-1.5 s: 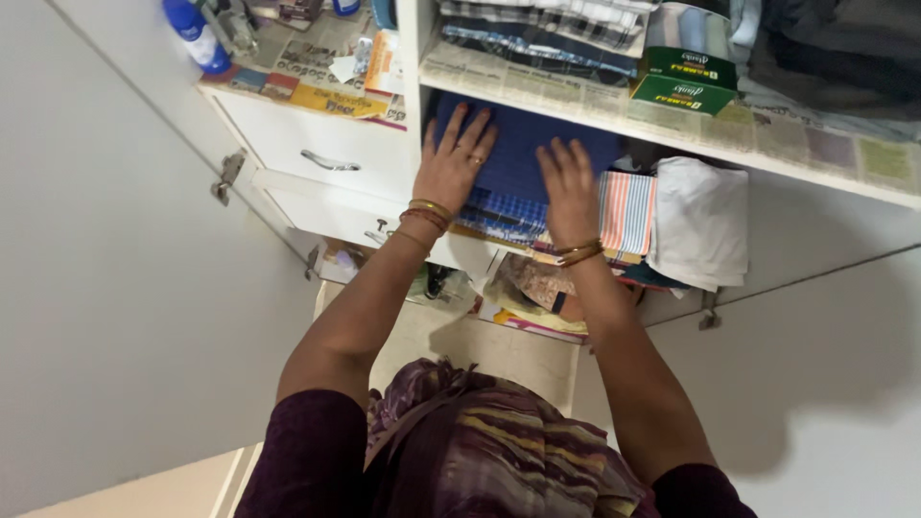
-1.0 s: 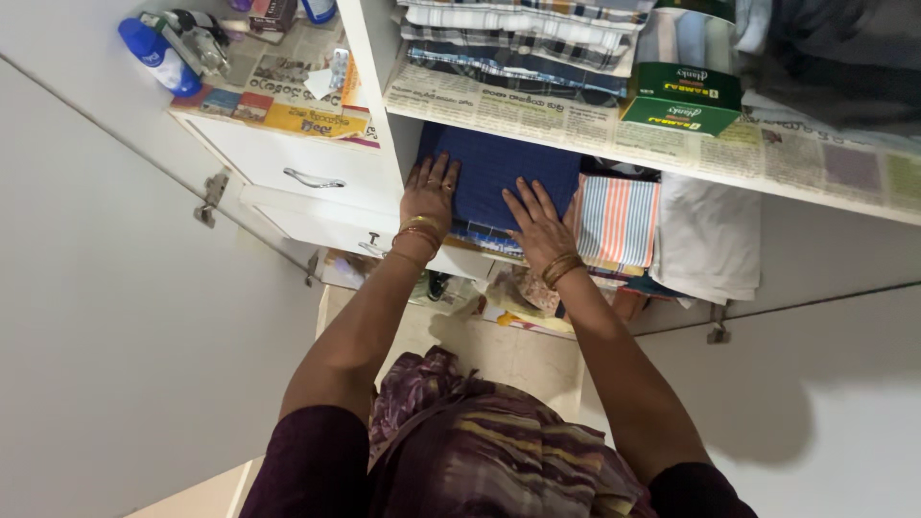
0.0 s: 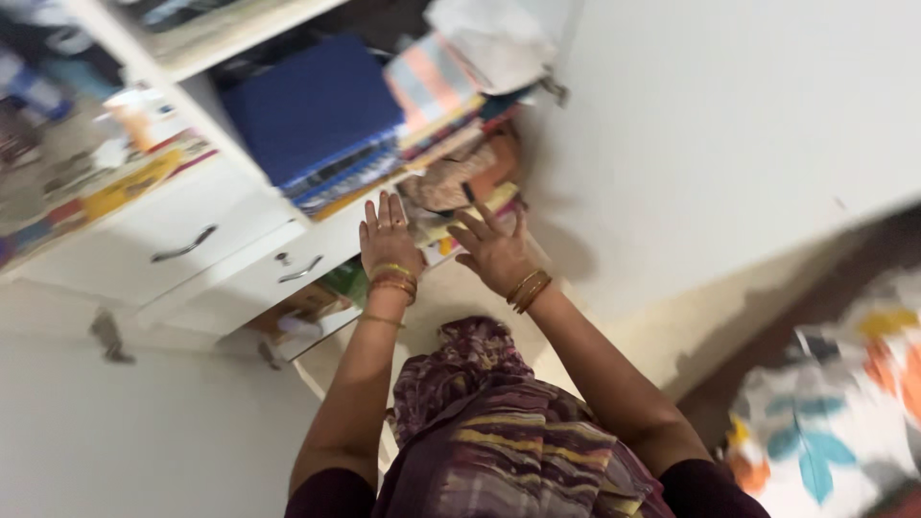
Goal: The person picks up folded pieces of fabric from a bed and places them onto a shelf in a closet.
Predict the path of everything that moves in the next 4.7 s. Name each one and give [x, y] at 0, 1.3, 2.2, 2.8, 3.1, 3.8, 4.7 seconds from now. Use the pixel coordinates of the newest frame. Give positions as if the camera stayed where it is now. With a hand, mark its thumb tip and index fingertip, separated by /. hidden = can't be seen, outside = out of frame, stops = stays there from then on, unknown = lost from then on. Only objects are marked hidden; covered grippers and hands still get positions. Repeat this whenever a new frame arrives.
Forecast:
left hand: [416, 255]/[391, 197] outside outside outside outside outside outside
right hand: [460, 262]/[452, 228] outside outside outside outside outside outside

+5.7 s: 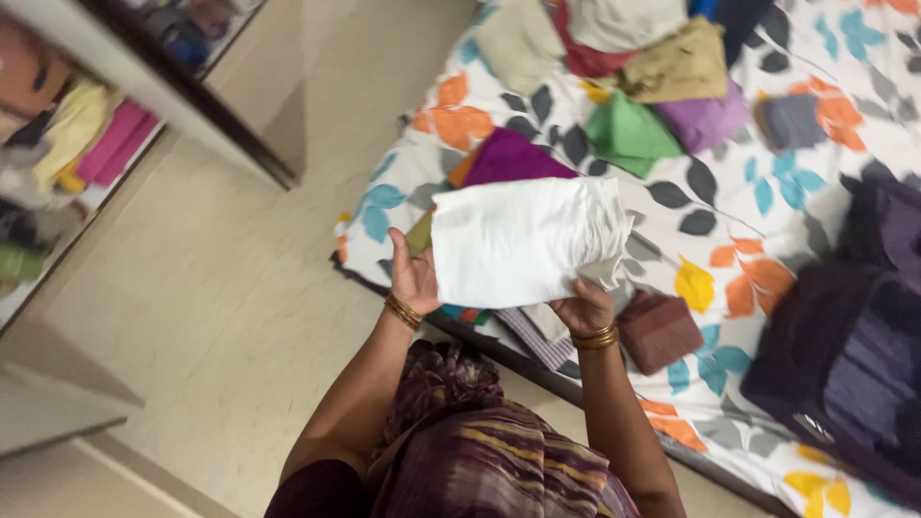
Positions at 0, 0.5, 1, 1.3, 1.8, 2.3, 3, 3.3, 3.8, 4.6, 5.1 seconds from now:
large white folded cloth: [527, 240] [270, 266] [24, 264] outside outside outside outside outside outside outside hidden
left hand: [388, 232]/[442, 211] [229, 281]/[201, 242] [76, 289]/[27, 247] outside outside outside outside outside outside [111, 111]/[110, 100] [292, 188]/[309, 174]
right hand: [574, 279]/[565, 246] [363, 236]/[366, 216] [162, 230]/[137, 161] [102, 197]/[79, 153] outside outside outside outside outside [47, 85]/[51, 52] [233, 196]/[256, 179]

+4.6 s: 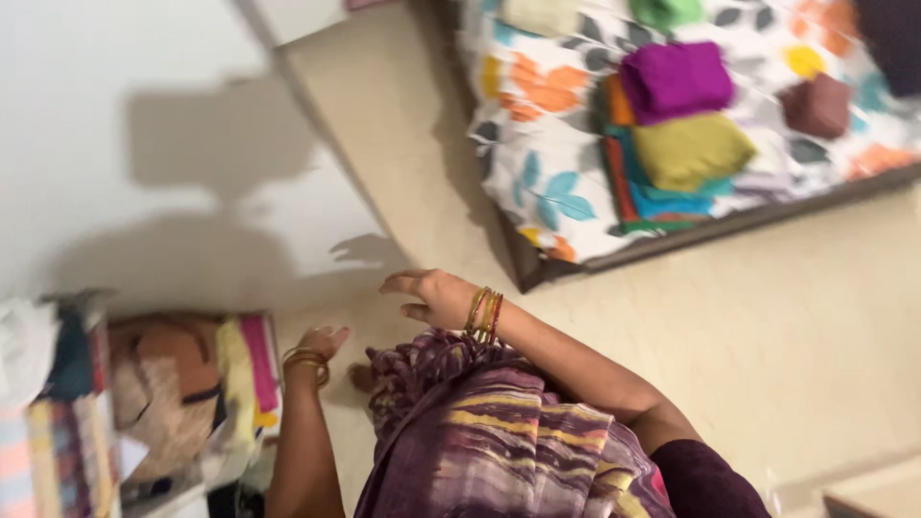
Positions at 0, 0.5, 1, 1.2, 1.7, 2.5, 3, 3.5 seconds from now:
small off-white folded cloth: [763, 151] [763, 151] [763, 151] [763, 151] [763, 151] [730, 160] [739, 153] [838, 72]
purple checked folded cloth: [763, 176] [763, 176] [763, 176] [763, 176] [763, 176] [722, 172] [729, 167] [748, 164]
left hand: [354, 325]/[335, 322] [548, 245]/[536, 226] [678, 153]/[672, 145] [716, 111]/[714, 112] [762, 134]/[747, 125] [707, 159]/[669, 164] [730, 147]/[709, 164] [749, 146]/[737, 155]
right hand: [405, 314]/[383, 288] [603, 263]/[600, 236] [719, 161]/[719, 137] [747, 117]/[752, 91] [788, 123]/[795, 111] [738, 156]/[740, 165] [749, 145]/[759, 142] [847, 104]/[860, 114]

